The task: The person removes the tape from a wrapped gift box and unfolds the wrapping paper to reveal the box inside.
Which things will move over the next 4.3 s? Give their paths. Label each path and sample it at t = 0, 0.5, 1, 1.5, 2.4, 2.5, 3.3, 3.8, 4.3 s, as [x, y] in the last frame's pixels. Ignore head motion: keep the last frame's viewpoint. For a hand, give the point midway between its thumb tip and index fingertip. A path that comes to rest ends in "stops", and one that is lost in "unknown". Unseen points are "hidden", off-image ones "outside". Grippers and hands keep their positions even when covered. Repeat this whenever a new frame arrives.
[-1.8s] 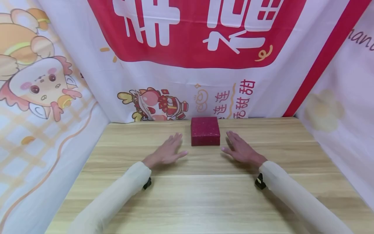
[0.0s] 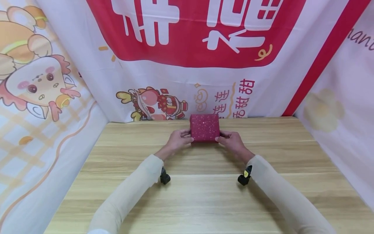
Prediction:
red wrapped gift box: [205, 128] [205, 129] [205, 130] [205, 131] [205, 132] [205, 132] [206, 135] [206, 137] [205, 140]

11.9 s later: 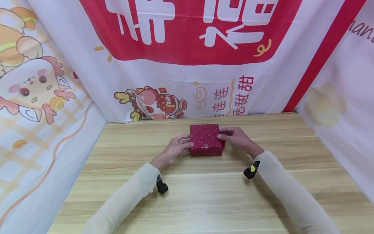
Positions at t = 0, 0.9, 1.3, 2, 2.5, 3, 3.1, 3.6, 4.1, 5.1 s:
red wrapped gift box: [206, 140] [205, 148] stops
right hand: [216, 133] [211, 136] [210, 136] [214, 132] [216, 135] [215, 135] [215, 135] [215, 133] [217, 142] [216, 143]

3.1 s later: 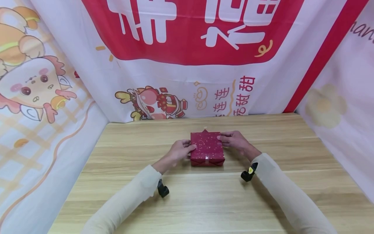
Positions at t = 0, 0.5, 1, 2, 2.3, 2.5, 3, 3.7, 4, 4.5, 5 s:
right hand: [216, 136] [216, 134] [218, 142] [217, 143] [216, 142] [216, 142] [218, 143] [221, 143] stops

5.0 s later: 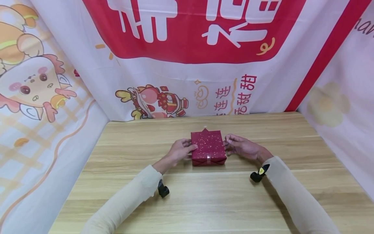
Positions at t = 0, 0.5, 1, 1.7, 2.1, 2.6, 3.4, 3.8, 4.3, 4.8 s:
right hand: [224, 142] [225, 142] [224, 140] [216, 144] [216, 143] [216, 143] [217, 140] [218, 138] [216, 140] [216, 140]

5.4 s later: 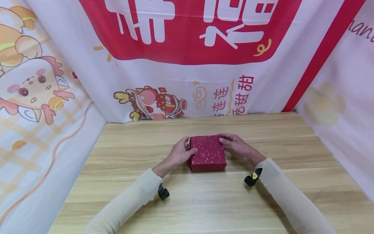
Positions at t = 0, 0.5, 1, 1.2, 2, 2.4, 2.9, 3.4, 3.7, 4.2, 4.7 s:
right hand: [216, 136] [220, 143] [220, 147] [220, 147] [219, 148] [219, 147] [218, 148] [220, 148] [222, 148] [225, 149] [227, 146]

